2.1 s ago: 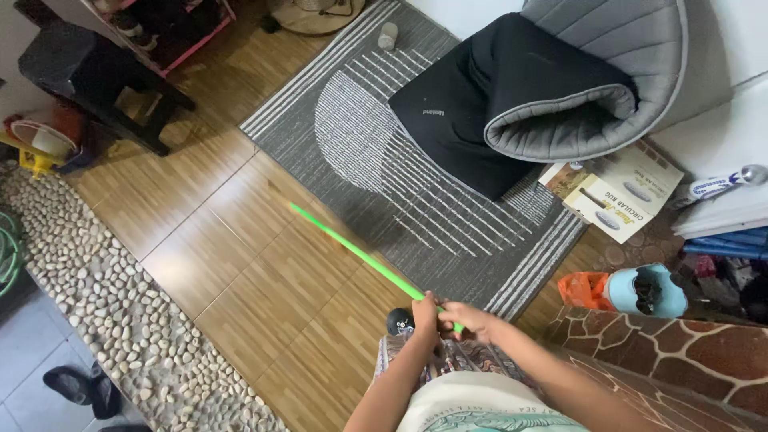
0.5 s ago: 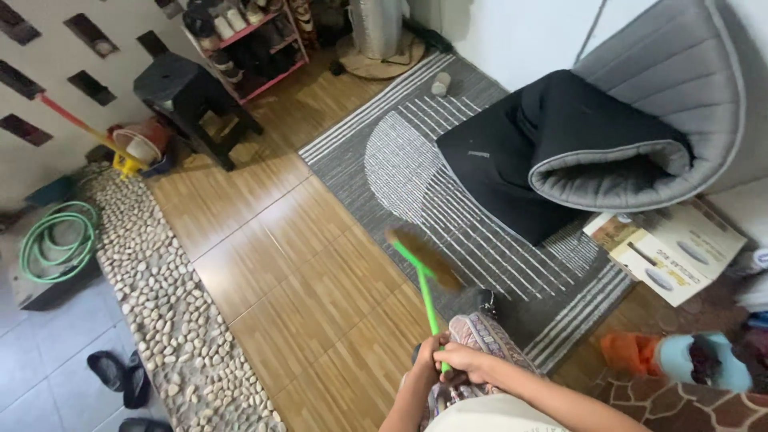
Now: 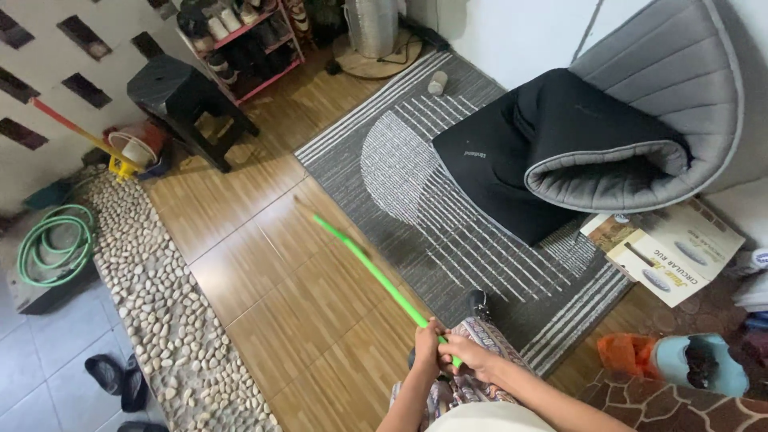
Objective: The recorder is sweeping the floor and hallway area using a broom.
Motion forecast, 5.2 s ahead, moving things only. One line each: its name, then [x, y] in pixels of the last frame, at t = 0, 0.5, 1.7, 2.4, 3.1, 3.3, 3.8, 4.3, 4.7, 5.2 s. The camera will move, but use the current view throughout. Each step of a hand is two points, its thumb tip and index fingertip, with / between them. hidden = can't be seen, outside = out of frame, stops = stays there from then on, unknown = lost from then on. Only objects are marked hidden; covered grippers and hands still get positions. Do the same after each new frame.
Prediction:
green broom with brown bristles: [378, 275] [440, 261] [451, 230] [486, 198] [458, 187] [484, 187] [428, 224] [477, 200] [431, 221] [473, 183]
left hand: [433, 316]/[438, 328] [464, 291]/[463, 302] [495, 250]/[502, 254] [509, 233]/[512, 245] [503, 225]/[506, 232] [506, 230]/[503, 241] [485, 247]/[493, 253] [502, 237]/[505, 247] [489, 245]/[496, 249] [500, 229]/[501, 241]
right hand: [437, 348]/[438, 351] [453, 312]/[458, 318] [509, 257]/[514, 257] [505, 250]/[510, 252] [509, 244]/[508, 246] [498, 252]/[503, 257] [503, 253]/[501, 253] [498, 256]/[503, 260] [504, 247]/[515, 248] [500, 246]/[503, 250]

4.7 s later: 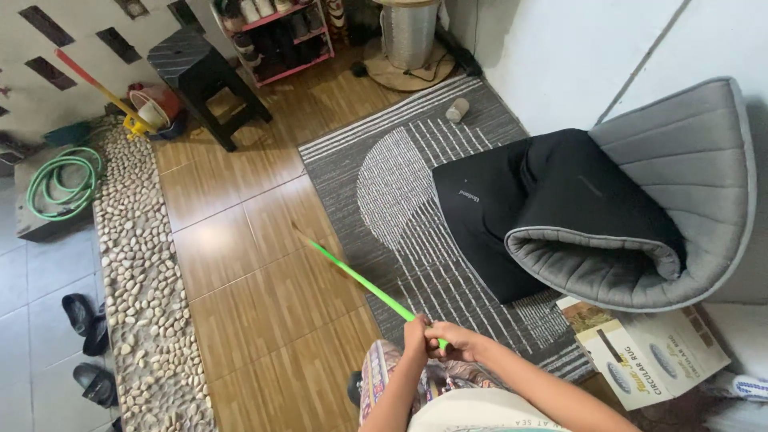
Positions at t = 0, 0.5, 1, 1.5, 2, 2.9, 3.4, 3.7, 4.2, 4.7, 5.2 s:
green broom with brown bristles: [366, 283] [421, 252] [342, 244] [393, 200] [351, 193] [343, 181] [390, 158] [332, 190] [381, 111] [465, 48] [382, 156]
left hand: [424, 317]/[430, 323] [439, 305]/[437, 317] [400, 279]/[405, 286] [401, 246]/[396, 255] [390, 243]/[393, 253] [373, 212]/[387, 226] [345, 220]/[355, 224] [347, 226]/[363, 234] [364, 190]/[377, 196] [347, 201]/[359, 203] [384, 195]/[404, 201]
right hand: [423, 336]/[434, 341] [424, 331]/[426, 336] [397, 292]/[400, 292] [379, 261]/[381, 264] [376, 249]/[375, 247] [382, 215]/[385, 216] [385, 216]/[390, 217] [357, 234]/[363, 237] [428, 145]/[425, 150] [468, 96]/[474, 99] [400, 208]/[400, 210]

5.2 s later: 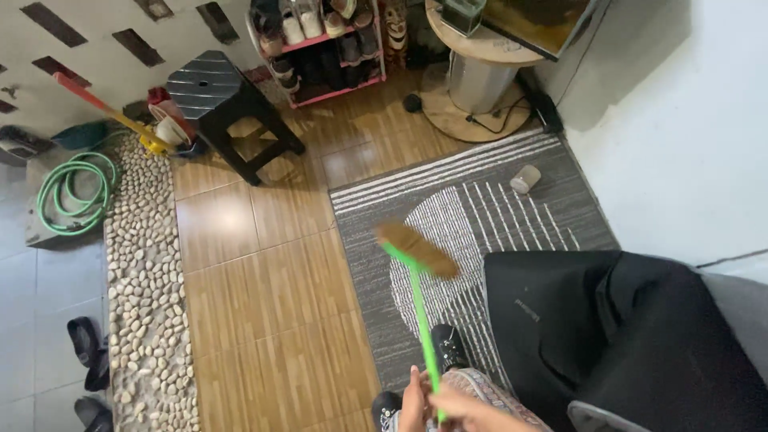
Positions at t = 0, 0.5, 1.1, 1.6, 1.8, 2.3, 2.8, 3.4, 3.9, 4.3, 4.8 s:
green broom with brown bristles: [419, 306] [419, 253] [413, 238] [419, 250] [441, 236] [374, 320] [389, 304] [320, 372] [405, 271] [416, 284] [394, 260]
left hand: [414, 365]/[436, 368] [431, 347]/[449, 349] [411, 337]/[420, 332] [476, 280]/[487, 286] [480, 285]/[488, 293] [426, 338]/[432, 347] [423, 363]/[422, 379] [379, 379]/[390, 387] [343, 359]/[363, 352] [356, 355]/[370, 348] [456, 275]/[472, 287]
right hand: [432, 397]/[432, 395] [511, 307]/[505, 313] [431, 304]/[438, 307] [491, 302]/[489, 307] [477, 317]/[482, 321] [429, 366]/[435, 367] [410, 396]/[417, 405] [376, 408]/[382, 412] [445, 328]/[456, 335] [410, 345]/[413, 350] [485, 295]/[484, 298]

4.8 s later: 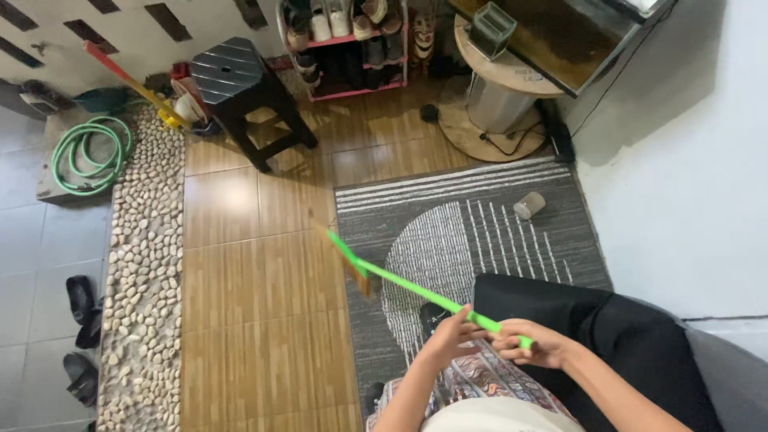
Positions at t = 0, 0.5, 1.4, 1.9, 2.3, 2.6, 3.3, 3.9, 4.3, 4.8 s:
green broom with brown bristles: [406, 284] [451, 240] [424, 206] [385, 221] [364, 176] [403, 155] [300, 154] [325, 152] [279, 120] [320, 121]
left hand: [466, 307]/[481, 321] [454, 282]/[457, 294] [466, 252]/[468, 265] [418, 243]/[424, 252] [423, 207]/[428, 218] [416, 195]/[421, 203] [368, 165]/[373, 170] [352, 158]/[360, 161] [329, 137]/[335, 132] [340, 177]/[338, 173]
right hand: [496, 336]/[494, 340] [448, 316]/[453, 319] [469, 282]/[474, 282] [420, 255]/[427, 258] [428, 218]/[435, 218] [401, 207]/[405, 211] [368, 160]/[382, 158] [345, 149]/[353, 145] [338, 90]/[344, 83] [356, 133]/[360, 128]

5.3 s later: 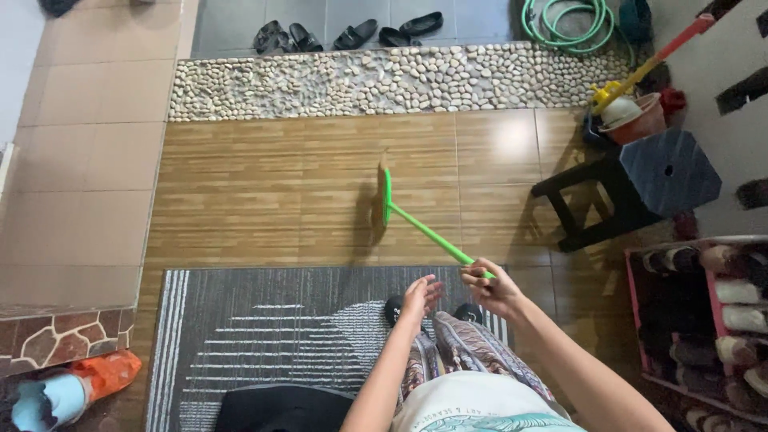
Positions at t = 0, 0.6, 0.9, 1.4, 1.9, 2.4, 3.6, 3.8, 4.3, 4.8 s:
green broom with brown bristles: [418, 224] [435, 235] [382, 208] [348, 246] [373, 267] [354, 216] [293, 257] [276, 291] [307, 234] [276, 290]
left hand: [424, 279]/[434, 276] [392, 261]/[401, 257] [390, 259]/[399, 254] [387, 268]/[402, 262] [391, 298]/[404, 289] [390, 277]/[404, 272] [350, 265]/[353, 271] [349, 273]/[356, 277] [352, 261]/[352, 268] [347, 274]/[353, 278]
right hand: [472, 266]/[477, 272] [421, 272]/[425, 282] [423, 233]/[432, 237] [427, 280]/[441, 276] [428, 244]/[427, 248] [414, 276]/[412, 273] [345, 284]/[347, 286] [346, 278]/[360, 275] [343, 286]/[350, 290] [342, 280]/[353, 275]

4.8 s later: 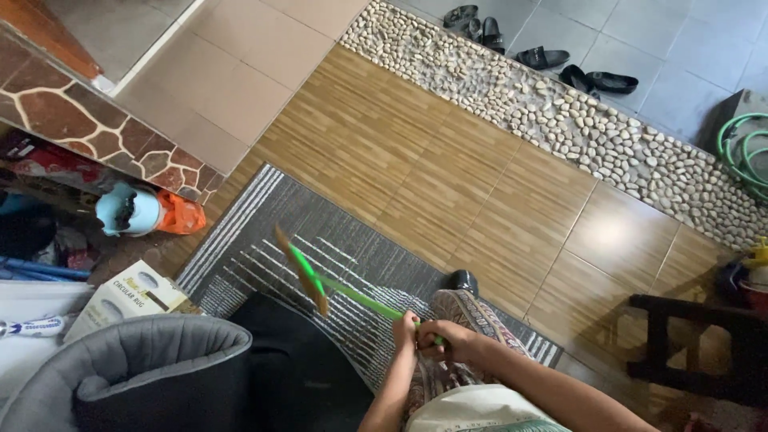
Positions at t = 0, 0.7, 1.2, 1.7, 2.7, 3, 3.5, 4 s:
green broom with brown bristles: [348, 293] [407, 206] [389, 268] [439, 194] [451, 184] [416, 192] [453, 210] [417, 200]
left hand: [412, 312]/[416, 320] [438, 256]/[435, 264] [447, 275]/[447, 280] [464, 245]/[462, 256] [472, 238]/[471, 246] [467, 241]/[466, 246] [485, 248]/[485, 252] [470, 234]/[475, 239]
right hand: [418, 332]/[431, 336] [432, 279]/[438, 285] [447, 281]/[461, 282] [457, 270]/[463, 279] [465, 257]/[469, 263] [474, 249]/[477, 254] [480, 256]/[485, 266] [490, 245]/[493, 249]

